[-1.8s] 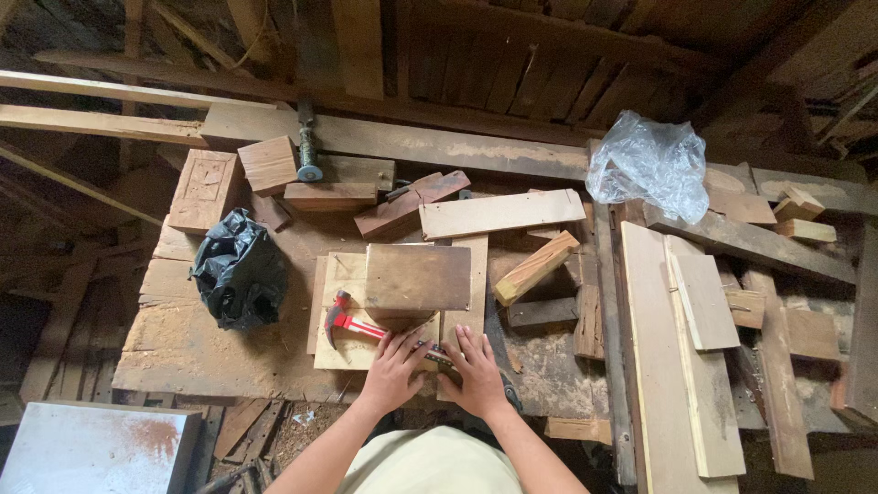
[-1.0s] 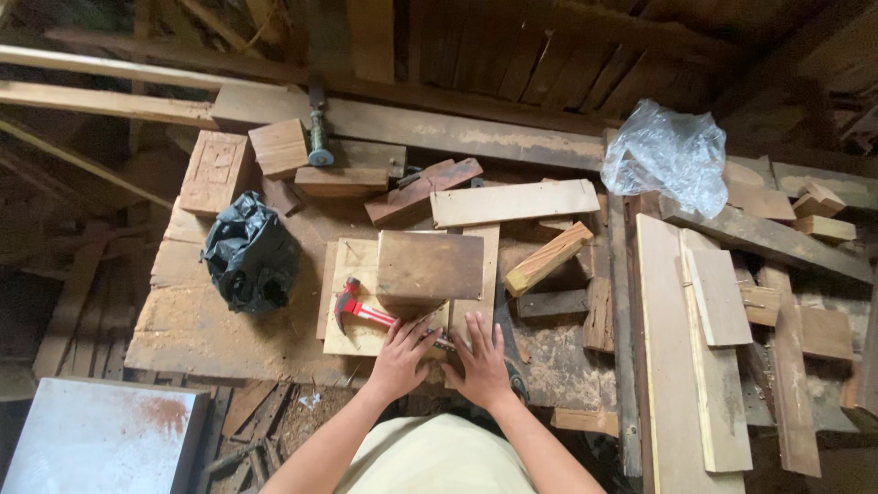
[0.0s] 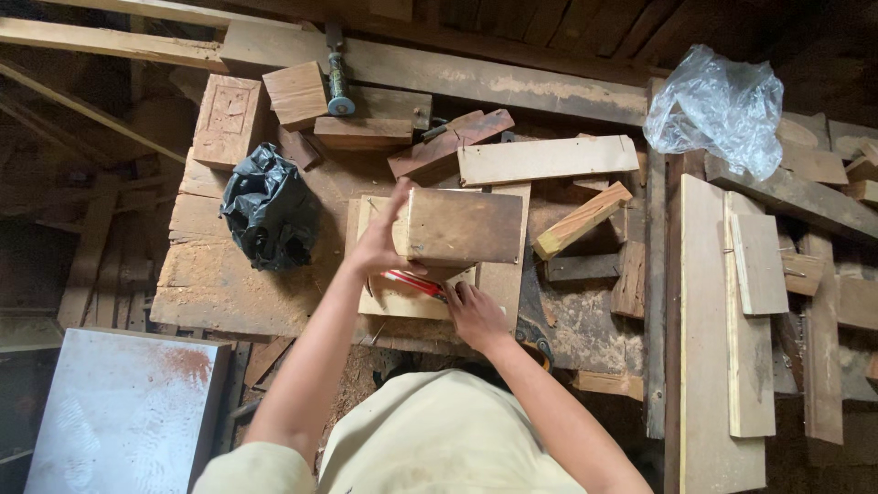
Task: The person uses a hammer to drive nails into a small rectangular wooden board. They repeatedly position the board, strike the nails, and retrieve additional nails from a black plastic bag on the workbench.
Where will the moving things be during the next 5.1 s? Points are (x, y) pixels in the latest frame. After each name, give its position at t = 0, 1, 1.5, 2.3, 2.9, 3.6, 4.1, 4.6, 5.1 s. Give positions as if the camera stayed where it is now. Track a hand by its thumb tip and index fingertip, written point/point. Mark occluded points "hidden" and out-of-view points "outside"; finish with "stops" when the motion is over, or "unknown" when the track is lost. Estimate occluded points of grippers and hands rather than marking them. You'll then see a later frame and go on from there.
red claw hammer: (425, 285) (488, 278) (496, 275) (494, 273) (496, 277) (497, 282) (500, 281) (489, 289) (489, 289)
dark brown rectangular board: (465, 226) (454, 197) (451, 193) (466, 180) (455, 185) (439, 184) (439, 189) (430, 191) (424, 193)
small open wooden box: (446, 268) (441, 245) (441, 244) (454, 234) (450, 239) (439, 239) (441, 242) (429, 245) hidden
left hand: (427, 271)/(406, 180) (429, 262)/(382, 189) (430, 261)/(378, 183) (440, 257)/(397, 181) (435, 253)/(413, 187) (431, 255)/(417, 194) stops
right hand: (453, 308)/(450, 284) (502, 324)/(488, 306) (505, 317)/(504, 283) (503, 317)/(500, 284) (506, 320)/(503, 286) (507, 329)/(515, 298) (514, 326)/(517, 292) (502, 333)/(507, 295) (503, 331)/(507, 294)

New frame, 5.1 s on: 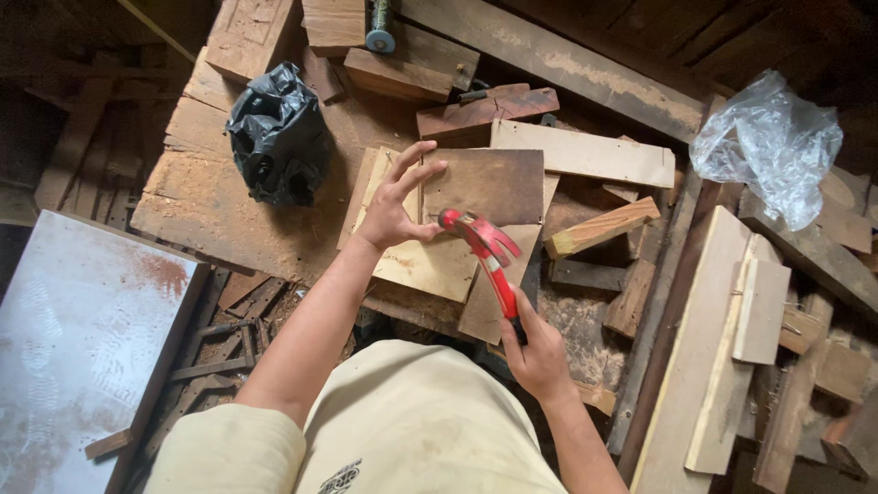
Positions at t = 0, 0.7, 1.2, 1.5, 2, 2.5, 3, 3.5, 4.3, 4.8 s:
red claw hammer: (499, 280) (518, 275) (520, 279) (524, 282) (513, 278) (515, 267) (551, 265) (526, 280) (546, 268) (526, 265)
left hand: (441, 228)/(444, 169) (460, 225)/(457, 157) (461, 226)/(458, 157) (458, 225)/(457, 156) (462, 231)/(457, 157) (463, 228)/(458, 156) (463, 228)/(458, 156) (460, 231)/(459, 157) (440, 249)/(447, 163) (444, 164)/(447, 140)
right hand: (501, 323)/(515, 287) (519, 321)/(534, 282) (518, 323)/(536, 288) (517, 318)/(537, 285) (511, 316)/(523, 282) (522, 311)/(532, 275) (538, 308)/(560, 274) (519, 311)/(533, 278) (537, 308)/(553, 273) (517, 311)/(534, 267)

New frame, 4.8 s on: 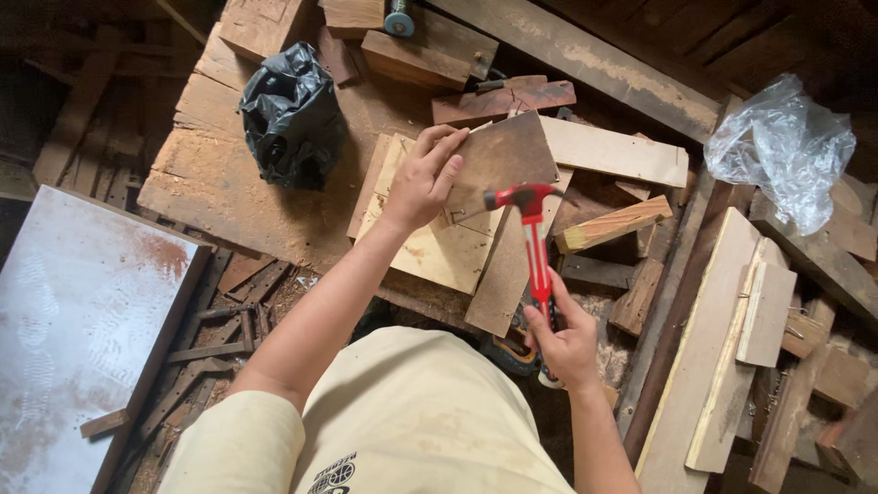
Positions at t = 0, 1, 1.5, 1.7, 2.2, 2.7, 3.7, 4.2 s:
red claw hammer: (538, 265) (515, 277) (517, 268) (523, 270) (527, 271) (548, 266) (510, 272) (549, 272)
right hand: (526, 311)/(546, 267) (518, 303)/(500, 286) (519, 301)/(502, 283) (520, 303)/(506, 282) (527, 299)/(511, 283) (545, 293)/(527, 276) (514, 313)/(519, 284) (541, 316)/(547, 287)

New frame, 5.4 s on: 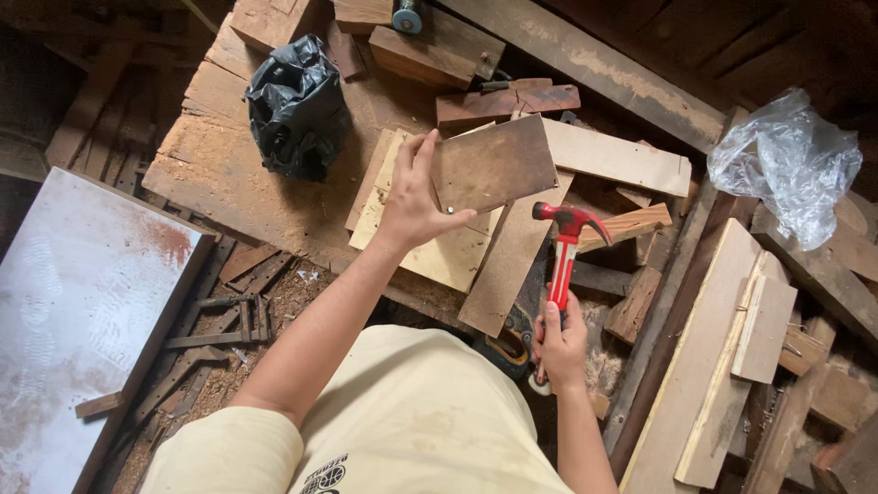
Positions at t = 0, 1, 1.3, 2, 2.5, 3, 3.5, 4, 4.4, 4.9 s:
red claw hammer: (560, 280) (545, 280) (555, 277) (599, 276) (535, 246) (429, 174) (346, 157) (397, 161) (461, 172) (531, 205)
dark brown rectangular board: (494, 166) (500, 172) (498, 173) (492, 182) (490, 186) (523, 176) (503, 178) (517, 176) (452, 182) (488, 180)
small open wooden box: (466, 217) (491, 221) (495, 222) (481, 229) (451, 232) (408, 216) (408, 212) (408, 208) stops
left hand: (470, 215)/(432, 132) (462, 224)/(454, 140) (467, 225)/(450, 141) (462, 241)/(440, 146) (462, 237)/(436, 147) (462, 251)/(438, 159) (461, 250)/(443, 164) (458, 236)/(450, 180) (460, 237)/(442, 149) (461, 239)/(441, 152)
right hand: (550, 304)/(548, 287) (536, 302)/(536, 284) (545, 301)/(545, 284) (643, 333)/(599, 306) (555, 234)/(550, 218) (406, 182)/(411, 165) (327, 184)/(341, 167) (366, 183)/(375, 161) (436, 180)/(439, 169) (556, 196)/(541, 196)

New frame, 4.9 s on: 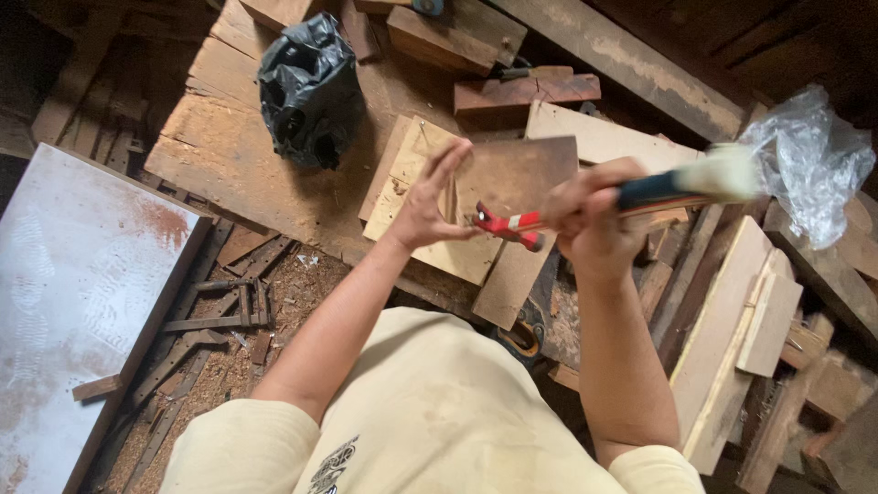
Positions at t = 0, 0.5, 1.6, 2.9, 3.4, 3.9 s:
red claw hammer: (576, 209) (630, 238) (658, 239) (697, 248) (634, 246) (601, 230)
dark brown rectangular board: (516, 177) (536, 174) (502, 164) (422, 134) (450, 172) (481, 161)
small open wooden box: (457, 206) (482, 209) (591, 200) stops
metal nail: hidden (525, 219) (527, 224) (597, 188) (549, 236) (535, 250)
left hand: (485, 236)/(469, 147) (487, 218)/(478, 162) (491, 194)/(475, 114) (425, 137)/(368, 117) (415, 168)/(412, 147) (464, 194)/(413, 150)
right hand: (605, 201)/(586, 199) (750, 232)/(696, 223) (777, 241)/(728, 230) (832, 278)/(780, 262) (686, 207)/(650, 218) (611, 183)/(599, 197)

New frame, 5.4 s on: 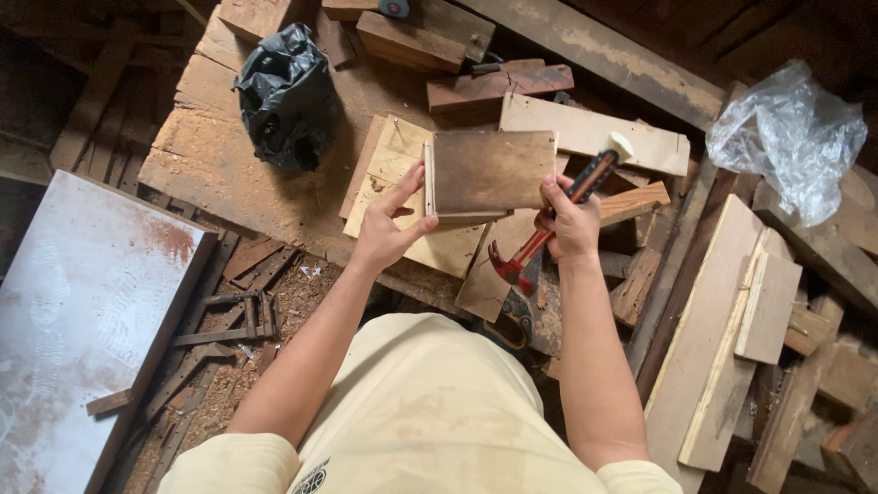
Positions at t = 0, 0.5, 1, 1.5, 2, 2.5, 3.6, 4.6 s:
red claw hammer: (549, 225) (545, 231) (543, 231) (542, 232) (545, 232) (545, 229) (554, 245) (563, 269)
left hand: (439, 220)/(421, 166) (435, 221)/(424, 169) (436, 221)/(423, 168) (440, 220)/(426, 168) (440, 217)/(428, 171) (469, 274)/(465, 263) (476, 266)/(491, 243) (489, 265)/(489, 258)
right hand: (546, 176)/(543, 185) (544, 183)/(543, 184) (544, 183)/(543, 183) (547, 185)/(549, 184) (546, 185)/(549, 184) (545, 182)/(546, 181) (606, 209)/(575, 183) (630, 241)/(605, 229)

